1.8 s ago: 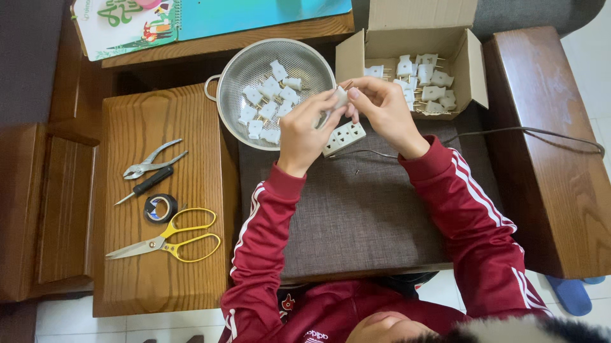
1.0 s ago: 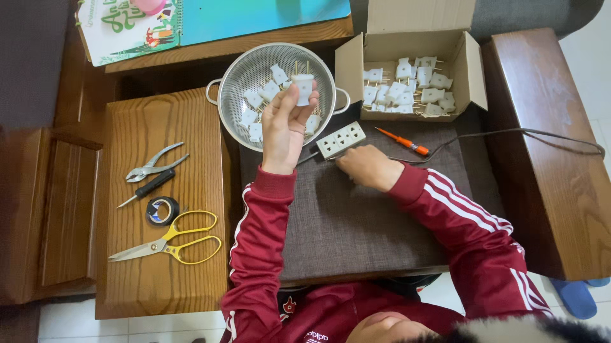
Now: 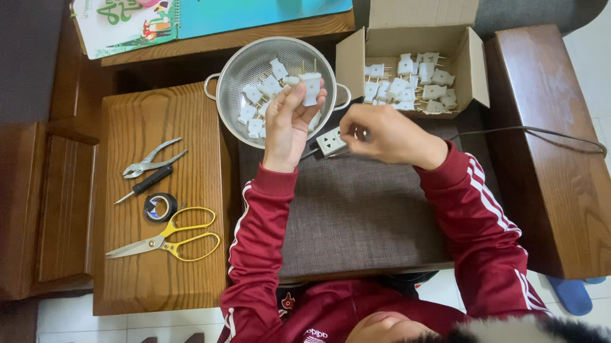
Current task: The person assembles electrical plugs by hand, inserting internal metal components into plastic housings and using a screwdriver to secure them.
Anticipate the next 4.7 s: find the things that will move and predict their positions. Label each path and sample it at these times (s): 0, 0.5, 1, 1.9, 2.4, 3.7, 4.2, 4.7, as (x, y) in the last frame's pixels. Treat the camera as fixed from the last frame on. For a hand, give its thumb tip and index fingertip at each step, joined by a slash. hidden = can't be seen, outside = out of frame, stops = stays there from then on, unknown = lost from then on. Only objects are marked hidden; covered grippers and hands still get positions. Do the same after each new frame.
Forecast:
white two-pin plug: (310, 88) (328, 92) (340, 98) (340, 97) (335, 93) (311, 83) (304, 80) (303, 80)
small metal screw: (341, 136) (351, 97) (345, 99) (343, 98) (337, 94) (312, 84) (306, 80) (305, 80)
left hand: (300, 85)/(309, 88) (319, 93)/(324, 96) (335, 100)/(338, 98) (334, 98)/(338, 96) (325, 96)/(334, 89) (305, 87)/(311, 87) (295, 86)/(305, 81) (294, 86)/(304, 80)
right hand: (342, 139)/(341, 134) (355, 97)/(355, 92) (353, 95)/(350, 95) (351, 94)/(345, 100) (349, 98)/(339, 95) (383, 139)/(395, 134) (380, 132)/(380, 132) (391, 127)/(392, 130)

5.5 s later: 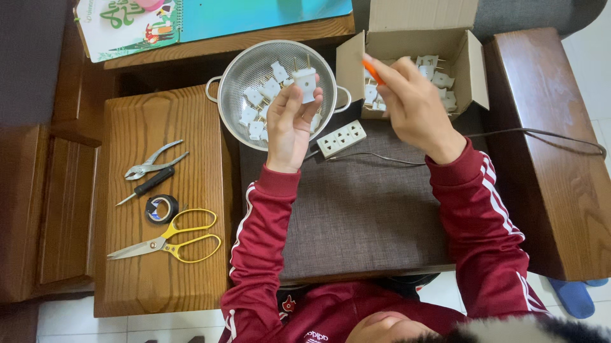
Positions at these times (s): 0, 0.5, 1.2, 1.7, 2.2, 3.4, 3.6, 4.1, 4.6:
orange screwdriver: (376, 74) (384, 74) (372, 88) stops
left hand: (298, 93)/(303, 87) (297, 94)/(302, 90) (298, 95)/(303, 92) (303, 93)/(308, 95) (307, 92)/(310, 88) (313, 97)/(308, 87) stops
right hand: (381, 87)/(370, 59) (392, 73)/(388, 69) (379, 88)/(380, 82) (372, 89)/(369, 84) (370, 90)/(368, 84) (380, 87)/(389, 85) (373, 88)/(386, 82) (389, 80)/(393, 87) (381, 86)/(392, 75)

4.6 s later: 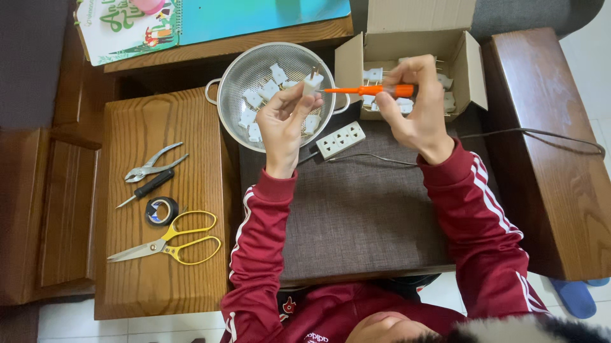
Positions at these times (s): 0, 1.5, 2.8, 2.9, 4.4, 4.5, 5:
orange screwdriver: (368, 91) (365, 91) (359, 99) (361, 99) stops
right hand: (379, 88)/(389, 77) (373, 87)/(376, 81) (361, 103)/(362, 100) (361, 102)/(367, 97) (361, 98)/(365, 89) stops

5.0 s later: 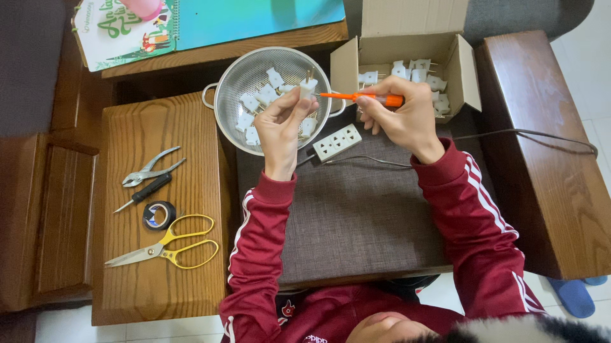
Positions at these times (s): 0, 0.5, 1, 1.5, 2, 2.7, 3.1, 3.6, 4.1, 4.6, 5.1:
white two-pin plug: (307, 90) (305, 91) (303, 90) (304, 89) (293, 87) (278, 94) (292, 119) stops
orange screwdriver: (359, 97) (355, 98) (352, 100) (353, 97) (348, 100) (325, 190) stops
left hand: (309, 100)/(304, 92) (304, 97)/(301, 92) (304, 98)/(300, 93) (306, 99)/(299, 92) (292, 93)/(288, 85) (271, 90)/(272, 80) (290, 122)/(293, 112) (334, 143)/(342, 126) (282, 325)/(409, 290) (292, 340)/(390, 302) (298, 342)/(380, 313)
right hand: (360, 100)/(359, 92) (352, 99)/(354, 88) (351, 104)/(349, 96) (354, 101)/(349, 94) (349, 106)/(345, 101) (326, 185)/(328, 169) (318, 191)/(323, 181) (327, 183)/(324, 172) (331, 188)/(322, 174) (330, 187)/(320, 173) (324, 185)/(325, 176)

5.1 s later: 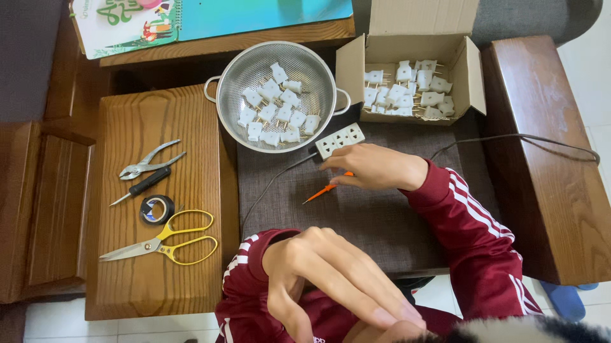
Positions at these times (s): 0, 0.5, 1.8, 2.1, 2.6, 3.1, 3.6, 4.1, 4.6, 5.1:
left hand: (307, 342)/(390, 315) outside/(363, 327) outside/(374, 326) outside/(347, 326) outside/(348, 329) (334, 337)/(363, 329) (321, 339)/(357, 335) (279, 124)/(279, 111) (290, 124)/(284, 110) (278, 115)/(283, 107)

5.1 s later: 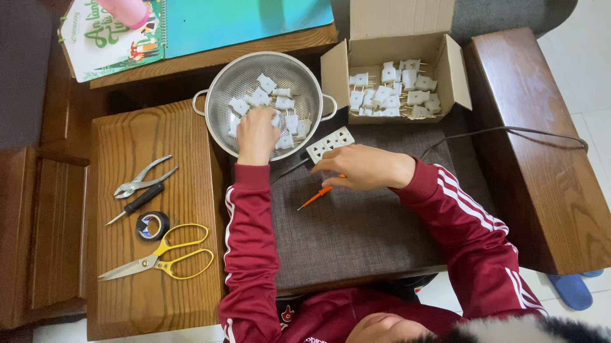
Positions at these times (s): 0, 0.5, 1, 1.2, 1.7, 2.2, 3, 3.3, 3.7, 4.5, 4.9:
orange screwdriver: (323, 191) (323, 191) (323, 191) (323, 191) (323, 191) (323, 191) (323, 191) (323, 191) (324, 192) (357, 77) (355, 86)
white two-pin plug: (275, 118) (322, 106) hidden hidden hidden hidden hidden hidden hidden hidden hidden
white two-pin plug: (239, 106) (239, 106) (239, 106) (239, 106) (239, 106) (253, 94) (314, 110) (298, 105) (279, 99) (267, 93) (277, 95)
left hand: (269, 125)/(273, 117) (317, 109)/(317, 97) (241, 128)/(257, 114) (258, 131)/(254, 116) (255, 129)/(259, 112) (262, 109)/(263, 102) (321, 114)/(317, 93) (304, 104)/(301, 84) (287, 101)/(277, 78) (270, 96)/(263, 72) (281, 101)/(277, 75)
right hand: (318, 183)/(325, 176) (337, 111)/(330, 96) (378, 83)/(387, 69) (370, 96)/(374, 83) (361, 105)/(361, 92) (352, 118)/(353, 106) (328, 121)/(325, 107) (326, 137)/(322, 125) (335, 194)/(329, 178) (370, 85)/(361, 70) (361, 85)/(363, 77)

